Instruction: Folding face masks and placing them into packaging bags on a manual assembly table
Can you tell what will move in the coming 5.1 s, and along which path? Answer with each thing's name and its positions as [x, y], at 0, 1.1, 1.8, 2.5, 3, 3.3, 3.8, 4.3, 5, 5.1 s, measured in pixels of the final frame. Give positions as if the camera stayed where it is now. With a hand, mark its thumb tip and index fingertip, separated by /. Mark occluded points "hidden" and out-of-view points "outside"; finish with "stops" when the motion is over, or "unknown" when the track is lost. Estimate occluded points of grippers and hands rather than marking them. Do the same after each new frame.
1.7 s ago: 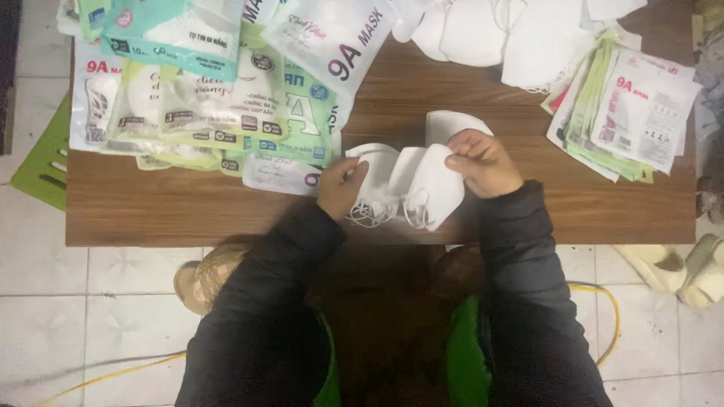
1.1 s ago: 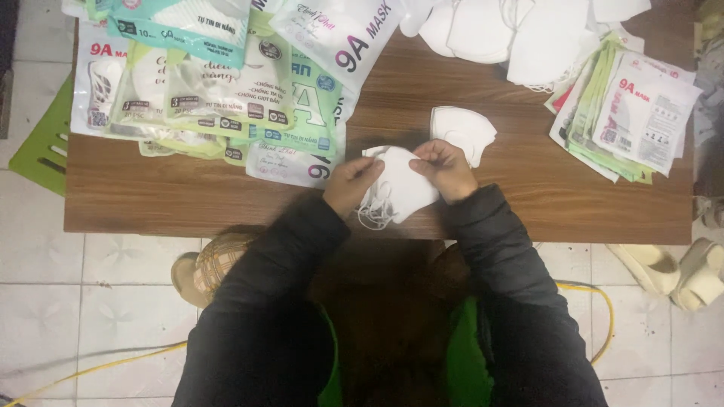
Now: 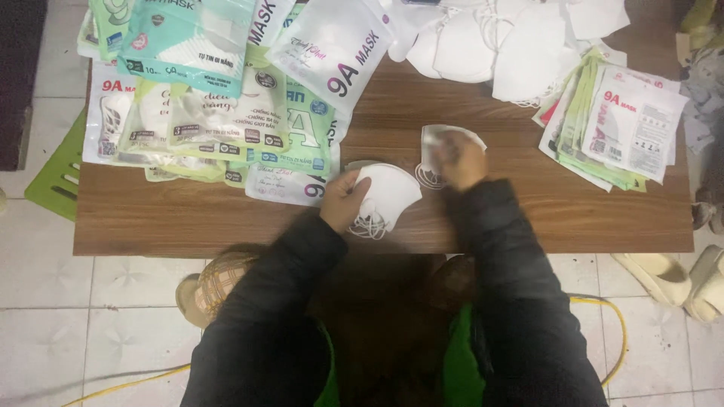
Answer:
white folded face mask: [446, 147] [444, 156] [407, 189] hidden hidden hidden hidden hidden hidden hidden
white folded face mask: hidden hidden [449, 147] [449, 147] [444, 154] [443, 152] [418, 176] [396, 185] hidden hidden
white folded face mask: hidden hidden hidden hidden hidden hidden [447, 138] [447, 138] [441, 154] [442, 153]
right hand: [431, 147]/[441, 139] [451, 151]/[465, 135] [412, 173]/[411, 163] [444, 149]/[464, 131] [458, 145]/[465, 138] [466, 138]/[467, 133] [428, 159]/[428, 154] [410, 160]/[411, 157] [453, 145]/[466, 138] [457, 141]/[464, 136]

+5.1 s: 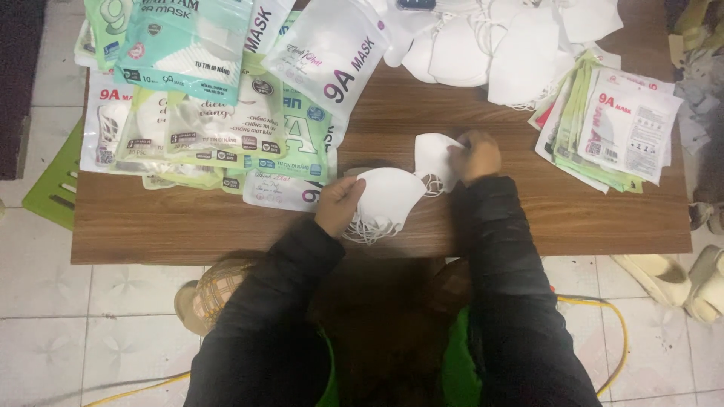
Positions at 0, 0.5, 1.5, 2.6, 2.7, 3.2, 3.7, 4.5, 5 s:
stack of white face masks: [388, 200] [385, 199] [375, 208] [356, 172] [358, 172] [374, 192] [377, 196] [373, 200] [384, 200]
small pile of white face masks: hidden hidden hidden [391, 195] [398, 192] [437, 173] [447, 163] stops
white folded face mask: [438, 159] [448, 144] [396, 180] hidden hidden hidden hidden hidden hidden
white folded face mask: hidden hidden hidden hidden hidden hidden [450, 164] [394, 196] [390, 199]
left hand: [361, 180]/[369, 180] [361, 180]/[367, 181] [360, 181]/[365, 181] [330, 153]/[334, 149] [330, 155]/[333, 149] [354, 175]/[355, 169] [358, 179]/[360, 174] [357, 178]/[362, 174] [364, 182]/[371, 178]
right hand: [453, 146]/[460, 142] [467, 139]/[479, 125] [420, 160]/[421, 154] [386, 184]/[390, 168] [387, 187]/[393, 170] [441, 167]/[447, 151] [455, 160]/[471, 142] [402, 178]/[402, 163] [398, 182]/[397, 171]

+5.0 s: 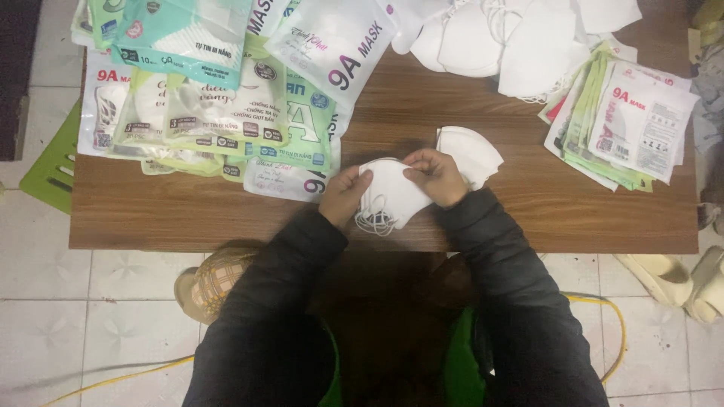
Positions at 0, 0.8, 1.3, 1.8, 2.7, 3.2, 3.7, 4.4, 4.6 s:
left hand: [371, 173]/[378, 169] [364, 170]/[372, 169] [368, 180]/[363, 148] [369, 180]/[381, 176] stops
right hand: [405, 173]/[404, 163] [403, 167]/[403, 161] [455, 151]/[467, 133] [466, 152]/[482, 133] [419, 159]/[424, 147] [449, 160]/[471, 132] stops

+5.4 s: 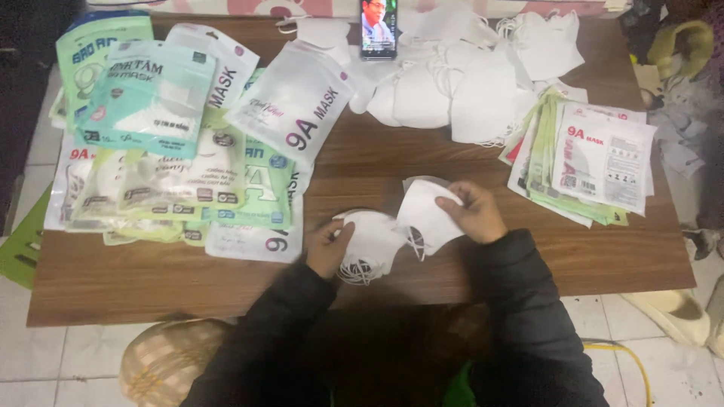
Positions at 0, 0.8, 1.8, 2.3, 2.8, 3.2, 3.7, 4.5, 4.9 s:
stack of white face masks: [369, 241] [380, 247] [393, 243] [397, 242] [397, 240] [396, 240] [396, 240] [392, 239] [388, 242]
white folded face mask: [430, 215] [406, 239] hidden hidden hidden hidden hidden hidden hidden
white folded face mask: hidden hidden hidden hidden hidden [448, 200] [450, 203] [442, 200] [400, 235]
left hand: [350, 226]/[356, 226] [373, 222]/[377, 214] [363, 222]/[371, 214] [372, 221]/[380, 214] [374, 221]/[382, 217] [377, 220]/[384, 218] [374, 220]/[381, 216] [371, 217]/[379, 214] [369, 216]/[380, 216]
right hand: [436, 202]/[441, 197] [412, 220]/[415, 213] [441, 202]/[459, 177] [431, 194]/[453, 163] [438, 193]/[455, 170] [443, 195]/[457, 181] [449, 189]/[462, 167] [452, 178]/[459, 171] [408, 212]/[407, 208]

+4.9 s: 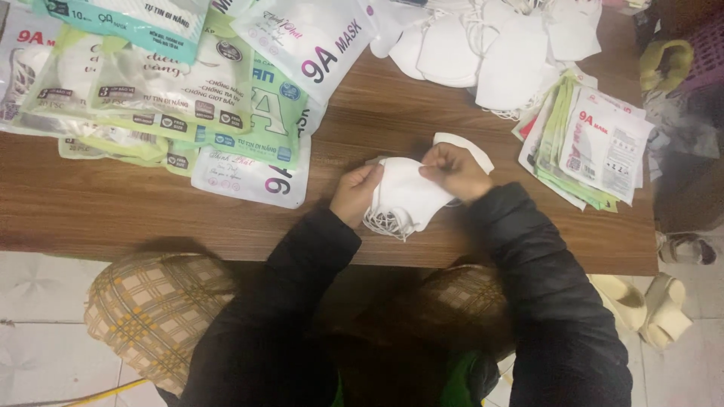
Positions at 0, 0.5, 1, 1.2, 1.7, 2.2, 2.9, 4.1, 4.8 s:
white folded face mask: hidden hidden [453, 158] [455, 161] [432, 172] hidden hidden hidden hidden
white folded face mask: hidden hidden hidden hidden hidden hidden hidden [470, 154] [457, 162]
left hand: [383, 166]/[393, 168] [389, 171]/[394, 167] [389, 172]/[392, 170] [390, 170]/[394, 168] [387, 168]/[392, 168] [388, 165]/[395, 166] [387, 165]/[394, 167] [381, 161]/[393, 163] [390, 179]/[397, 164]
right hand: [423, 168]/[422, 164] [448, 148]/[457, 137] [454, 156]/[474, 138] [468, 149]/[475, 139] [452, 148]/[451, 144] [427, 155]/[428, 154] [453, 156]/[478, 139] [413, 173]/[417, 167] [457, 155]/[478, 137]

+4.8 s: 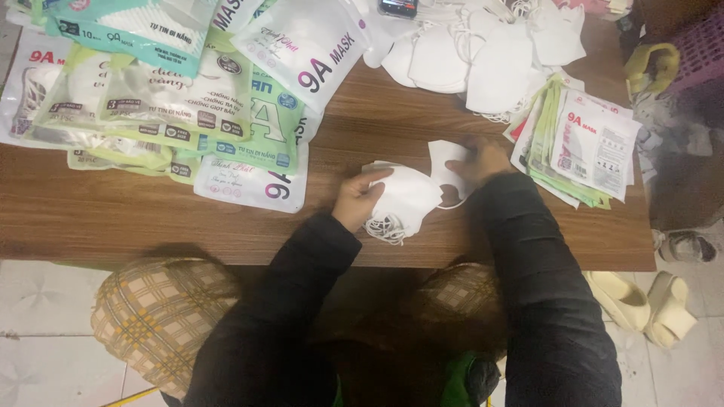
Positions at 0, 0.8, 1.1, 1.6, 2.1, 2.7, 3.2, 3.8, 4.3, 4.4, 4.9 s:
stack of white face masks: [403, 200] [396, 203] [395, 192] [360, 167] [390, 191] [380, 194] [392, 204] [397, 196] [378, 181] [378, 181] [389, 192]
small pile of white face masks: hidden hidden hidden [402, 197] [456, 160] [480, 151] stops
white folded face mask: [449, 167] [404, 197] hidden hidden hidden hidden hidden hidden hidden hidden hidden
left hand: [384, 186]/[390, 171] [388, 173]/[393, 170] [369, 162]/[371, 155] [326, 148]/[334, 149] [368, 170]/[376, 169] [375, 173]/[381, 170] [381, 178]/[387, 174] [371, 169]/[377, 167] [368, 170]/[375, 168] [369, 168]/[376, 166] [384, 179]/[389, 174]
right hand: [448, 161]/[468, 144] [397, 197]/[402, 178] [407, 164]/[410, 158] [391, 195]/[402, 167] [459, 162]/[472, 138] [408, 180]/[412, 172] [395, 183]/[399, 177] [422, 172]/[405, 165] [419, 181]/[416, 178] [420, 181]/[419, 180] [410, 180]/[410, 180]

